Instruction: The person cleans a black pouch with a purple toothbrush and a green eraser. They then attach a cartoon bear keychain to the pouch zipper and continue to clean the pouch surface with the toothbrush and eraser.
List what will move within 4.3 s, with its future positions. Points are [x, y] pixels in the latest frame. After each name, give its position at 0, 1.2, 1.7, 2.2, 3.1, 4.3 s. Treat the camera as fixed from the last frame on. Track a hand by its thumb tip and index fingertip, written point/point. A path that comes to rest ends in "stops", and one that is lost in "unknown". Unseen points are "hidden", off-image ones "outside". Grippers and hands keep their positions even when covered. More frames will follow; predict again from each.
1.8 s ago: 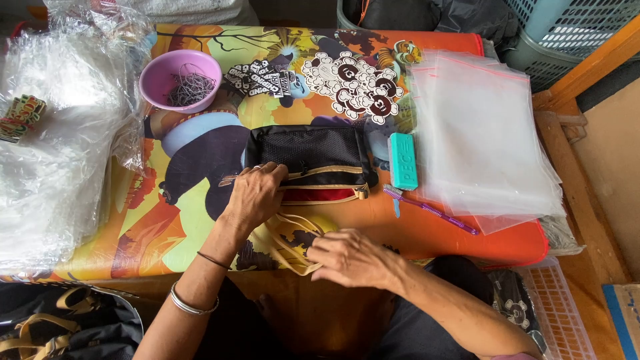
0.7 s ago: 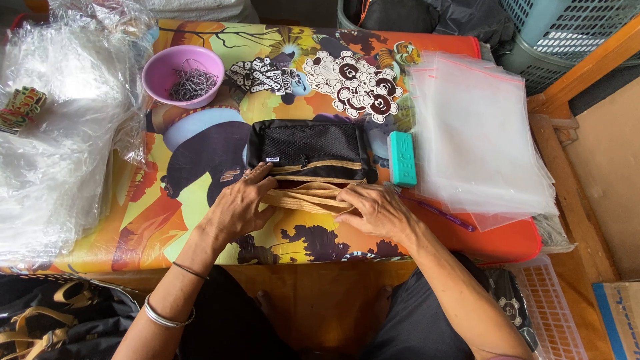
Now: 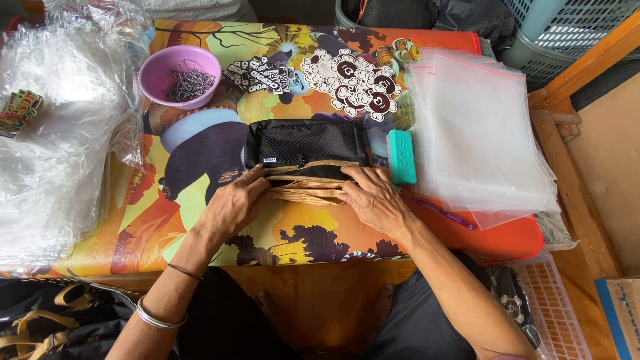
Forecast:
black pouch with tan trim: [307, 154] [310, 156] [309, 156] [311, 158] [316, 156] [321, 161]
left hand: [274, 196]/[270, 190] [277, 184]/[278, 175] [273, 188]/[269, 180] [272, 188]/[262, 181] [271, 194]/[254, 185] [273, 190]/[275, 165]
right hand: [340, 195]/[351, 194] [347, 182]/[345, 177] [358, 185]/[353, 180] [355, 187]/[357, 186] [341, 194]/[342, 182] [290, 208]/[287, 210]

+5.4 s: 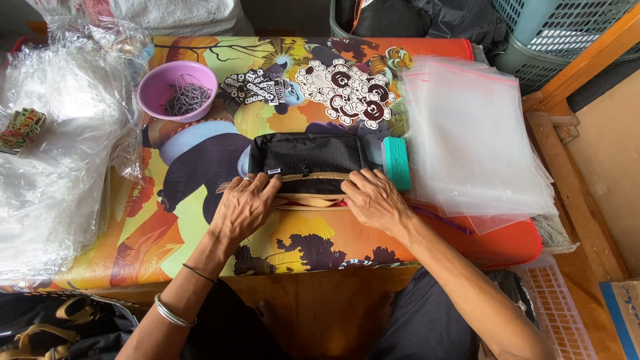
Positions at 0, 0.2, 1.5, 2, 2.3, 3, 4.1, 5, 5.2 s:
left hand: [275, 198]/[277, 181] [278, 197]/[280, 194] [290, 197]/[298, 192] [298, 226]/[286, 205] [310, 231]/[303, 192] [274, 202]/[286, 182] [291, 200]/[278, 196] [298, 199]/[289, 166] [298, 199]/[284, 161]
right hand: [348, 199]/[349, 192] [346, 203]/[350, 197] [348, 197]/[344, 196] [344, 220]/[354, 210] [341, 219]/[335, 191] [356, 202]/[340, 181] [349, 214]/[349, 191] [344, 218]/[346, 185] [369, 185]/[373, 166]

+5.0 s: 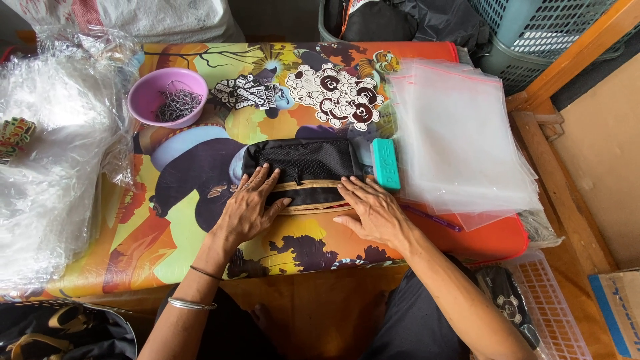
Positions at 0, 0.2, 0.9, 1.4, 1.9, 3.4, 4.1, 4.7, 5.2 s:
purple toothbrush: [424, 214] [424, 214] [403, 201] [368, 172] [255, 153] [244, 161] [302, 147] [370, 158] [387, 195]
left hand: [290, 201]/[280, 169] [289, 201]/[275, 163] [323, 225]/[327, 193] [323, 228]/[327, 196] [304, 241]/[285, 201] [245, 174]/[237, 173] [264, 176]/[255, 158] [333, 198]/[332, 173] [332, 201]/[334, 173]
right hand: [336, 219]/[337, 186] [359, 185]/[362, 167] [415, 215]/[417, 217] [399, 189]/[397, 186] [297, 159]/[294, 163] [287, 166]/[286, 168] [328, 159]/[326, 156] [381, 170]/[382, 167] [397, 204]/[393, 210]

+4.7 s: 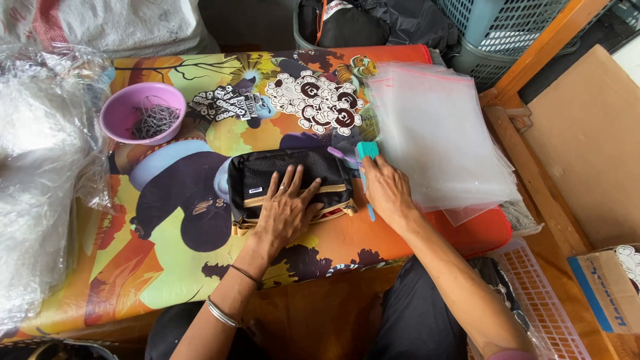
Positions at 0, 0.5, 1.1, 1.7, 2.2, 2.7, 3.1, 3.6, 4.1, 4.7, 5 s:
black pouch with tan trim: [290, 182] [290, 183] [292, 186] [300, 164] [283, 209] [279, 210] [280, 214] [280, 206] [275, 204] [275, 193] [277, 194]
purple toothbrush: [358, 163] [375, 202] [406, 186] [404, 175] [344, 166] [321, 181] [288, 192] [274, 233] [279, 164] [278, 227] [294, 237]
left hand: [322, 204]/[319, 179] [322, 207]/[321, 180] [313, 234]/[320, 187] [272, 172]/[269, 168] [251, 184]/[252, 190] [248, 185]/[252, 190] [246, 189]/[245, 181] [244, 184]/[252, 183] [240, 185]/[246, 180] [238, 181]/[245, 178] [247, 190]/[244, 178]
right hand: [367, 172]/[368, 170] [386, 206]/[382, 212] [420, 197]/[416, 198] [417, 188]/[412, 187] [355, 176]/[355, 172] [333, 187]/[333, 185] [299, 197]/[299, 197] [284, 230]/[287, 234] [288, 169]/[291, 170] [289, 220]/[293, 229] [304, 232]/[304, 240]

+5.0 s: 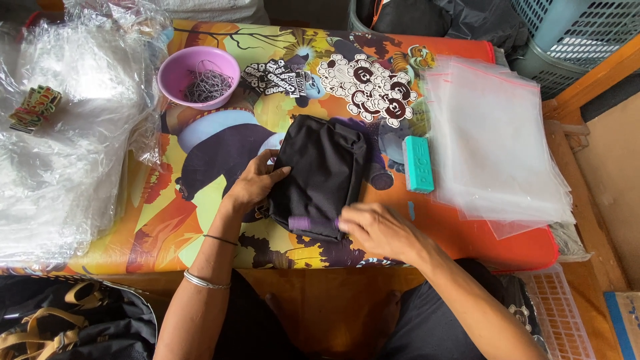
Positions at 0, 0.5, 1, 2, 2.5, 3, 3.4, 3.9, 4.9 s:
purple toothbrush: [334, 223] [374, 207] [390, 158] [355, 120] [370, 148] [387, 193] [369, 220] [350, 208] [339, 135]
left hand: [291, 168]/[288, 156] [305, 172]/[306, 153] [348, 212]/[347, 178] [349, 217]/[348, 183] [349, 221]/[336, 175] [343, 210]/[334, 174] [331, 190]/[332, 166] [307, 152]/[320, 153] [338, 225]/[337, 181]
right hand: [344, 220]/[343, 228] [382, 208]/[383, 216] [397, 167]/[397, 166] [357, 126]/[358, 126] [376, 149]/[380, 153] [396, 192]/[400, 194] [381, 219]/[374, 221] [360, 208]/[360, 215] [346, 141]/[347, 142]

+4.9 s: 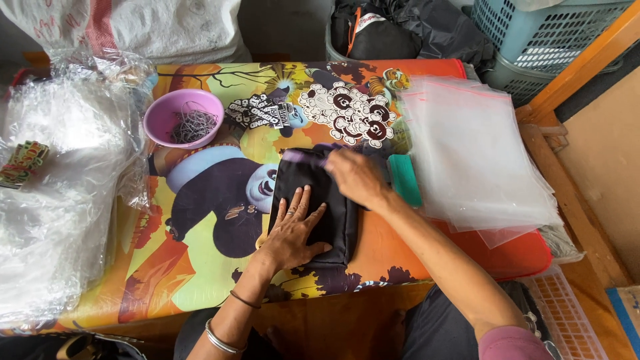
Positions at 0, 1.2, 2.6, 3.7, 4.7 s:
black pouch with tan trim: [314, 205] [316, 205] [323, 189] stops
purple toothbrush: [322, 162] hidden [424, 201] stops
left hand: [330, 250]/[325, 206] [285, 200]/[277, 200] [292, 230]/[289, 220] [293, 224]/[293, 220] [285, 219]/[289, 217]
right hand: [330, 167]/[331, 167] [387, 178]/[386, 168] [360, 222]/[360, 202] [358, 217]/[355, 214] [372, 219]/[369, 215]

